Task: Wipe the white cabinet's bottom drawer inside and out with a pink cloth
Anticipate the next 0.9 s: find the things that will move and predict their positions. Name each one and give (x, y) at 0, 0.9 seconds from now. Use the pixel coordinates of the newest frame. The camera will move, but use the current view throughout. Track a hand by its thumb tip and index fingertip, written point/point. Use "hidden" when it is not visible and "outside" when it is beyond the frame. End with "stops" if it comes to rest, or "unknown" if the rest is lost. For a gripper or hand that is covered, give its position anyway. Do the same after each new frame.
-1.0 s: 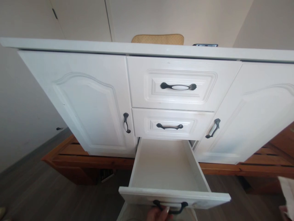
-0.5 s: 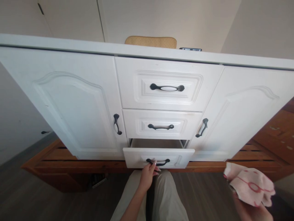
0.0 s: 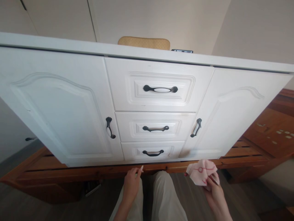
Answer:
pink patterned cloth: (201, 172) (125, 147)
right hand: (209, 177)/(212, 173) (127, 155)/(125, 147)

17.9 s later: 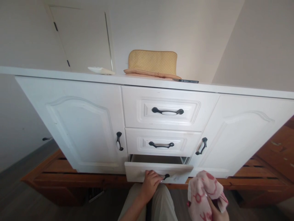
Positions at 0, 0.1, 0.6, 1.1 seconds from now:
pink patterned cloth: (205, 194) (196, 185) (176, 167) (135, 166)
white drawer with black handle: (158, 173) (158, 166) stops
left hand: (161, 180)/(164, 181) (160, 172)/(164, 172) (142, 196)/(144, 190) (136, 204)/(135, 193)
right hand: (204, 191)/(206, 187) (197, 184)/(202, 183) (176, 167)/(179, 166) (136, 170)/(135, 164)

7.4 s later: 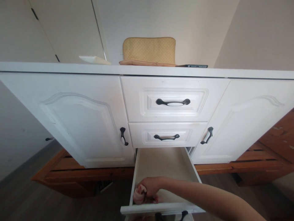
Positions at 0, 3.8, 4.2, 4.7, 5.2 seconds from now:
pink patterned cloth: (141, 194) hidden (161, 158) (143, 167) (180, 162)

